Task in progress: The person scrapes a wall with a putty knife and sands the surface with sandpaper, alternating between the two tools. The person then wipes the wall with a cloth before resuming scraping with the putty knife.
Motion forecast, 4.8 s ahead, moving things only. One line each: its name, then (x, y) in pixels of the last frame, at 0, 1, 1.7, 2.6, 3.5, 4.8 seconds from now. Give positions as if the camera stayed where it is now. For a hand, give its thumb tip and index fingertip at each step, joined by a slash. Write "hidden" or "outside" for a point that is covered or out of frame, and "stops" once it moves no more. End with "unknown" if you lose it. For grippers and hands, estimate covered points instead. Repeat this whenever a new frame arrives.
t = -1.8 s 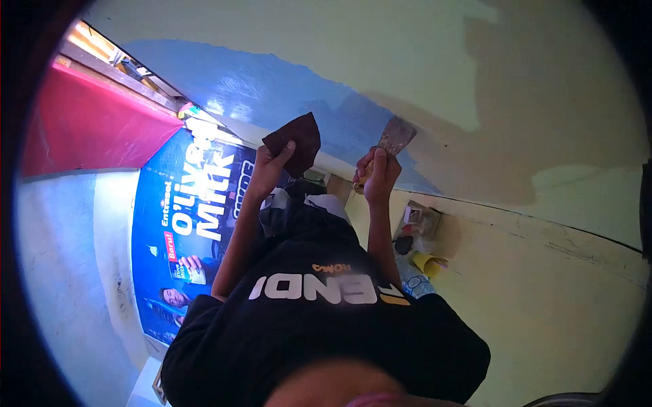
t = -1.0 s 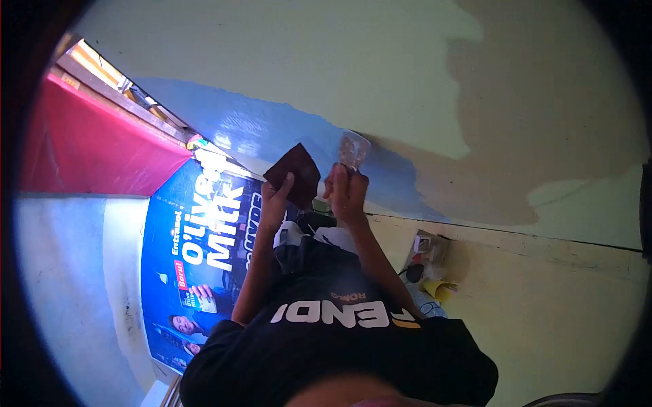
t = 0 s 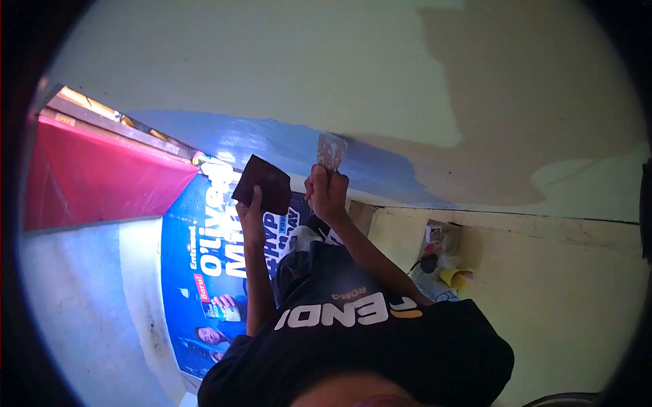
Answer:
metal putty knife: (329, 161) (409, 216) (446, 211) (430, 202) (408, 191) (409, 191)
brown sandpaper sheet with pale backing: (263, 186) (398, 184) (378, 167) (370, 181) (336, 202) (328, 200)
left hand: (254, 187)/(257, 182) (402, 199)/(406, 174) (386, 170)/(385, 151) (370, 189)/(384, 176) (327, 198)/(325, 187) (317, 189)/(322, 184)
right hand: (316, 168)/(312, 188) (403, 224)/(397, 224) (434, 217)/(432, 211) (422, 209)/(415, 210) (401, 194)/(391, 206) (403, 197)/(392, 208)

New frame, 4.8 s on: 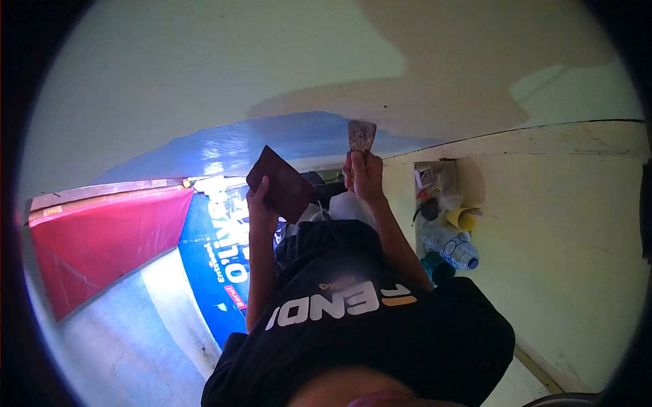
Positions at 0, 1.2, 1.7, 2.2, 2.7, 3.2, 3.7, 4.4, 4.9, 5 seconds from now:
left hand: (264, 178)/(270, 170) (276, 175)/(279, 166) (275, 173)/(277, 165) (271, 177)/(274, 169) (270, 178)/(274, 169) (272, 178)/(275, 169) (277, 170)/(281, 163) stops

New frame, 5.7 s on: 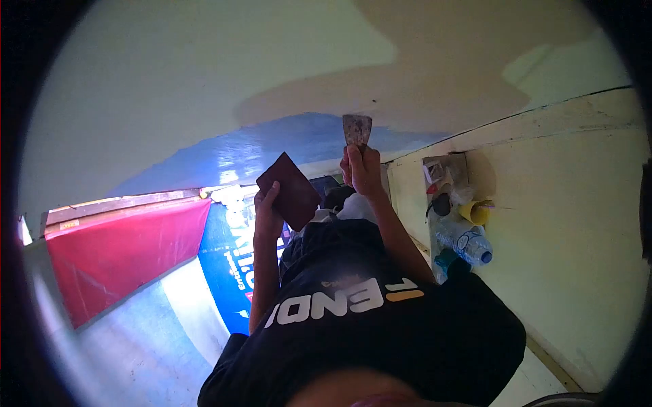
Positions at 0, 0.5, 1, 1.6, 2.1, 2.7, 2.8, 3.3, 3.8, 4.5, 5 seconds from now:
left hand: (276, 185)/(283, 176) (278, 180)/(284, 174) (280, 177)/(286, 169) (275, 175)/(283, 169) (270, 173)/(277, 165) (277, 177)/(282, 169) (278, 178)/(284, 170) (280, 180)/(286, 173) (278, 181)/(284, 173) (277, 173)/(281, 165) (276, 173)/(281, 167)

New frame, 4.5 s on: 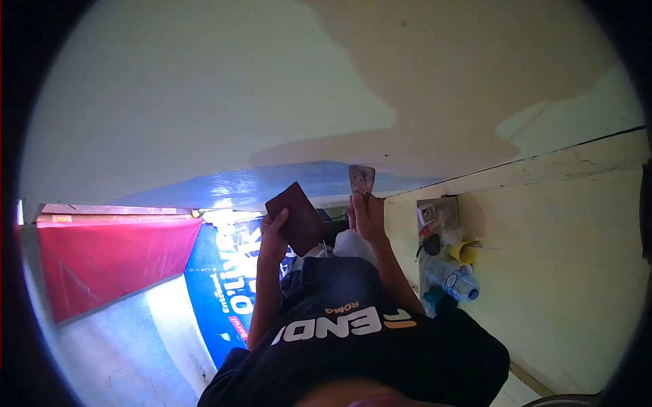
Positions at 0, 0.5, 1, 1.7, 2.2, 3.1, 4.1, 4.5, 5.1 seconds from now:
brown sandpaper sheet with pale backing: (296, 218) (294, 217) (296, 218) (295, 220) (297, 221) (294, 226) (297, 228) (292, 221) (280, 213)
left hand: (284, 210)/(288, 202) (283, 210)/(287, 203) (285, 211)/(289, 203) (284, 213)/(289, 206) (286, 215)/(292, 207) (282, 217)/(288, 209) (286, 219)/(289, 211) (282, 217)/(286, 212) (270, 211)/(270, 206)

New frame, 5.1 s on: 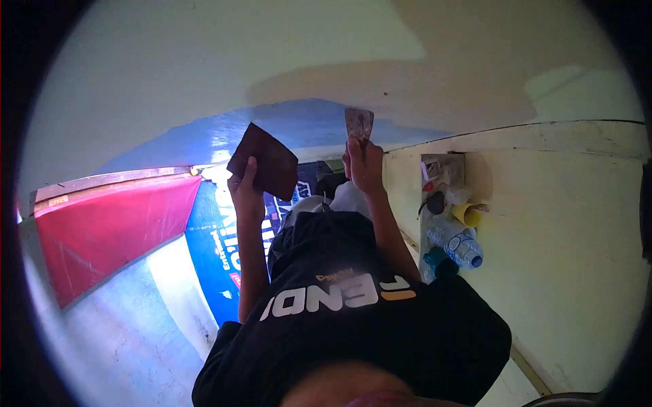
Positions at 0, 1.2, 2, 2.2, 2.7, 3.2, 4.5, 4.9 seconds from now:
left hand: (252, 159)/(254, 155) (254, 156)/(258, 149) (258, 157)/(264, 153) (259, 157)/(264, 153) (259, 157)/(263, 151) (258, 154)/(264, 150) (259, 160)/(266, 156) (261, 163)/(269, 158)

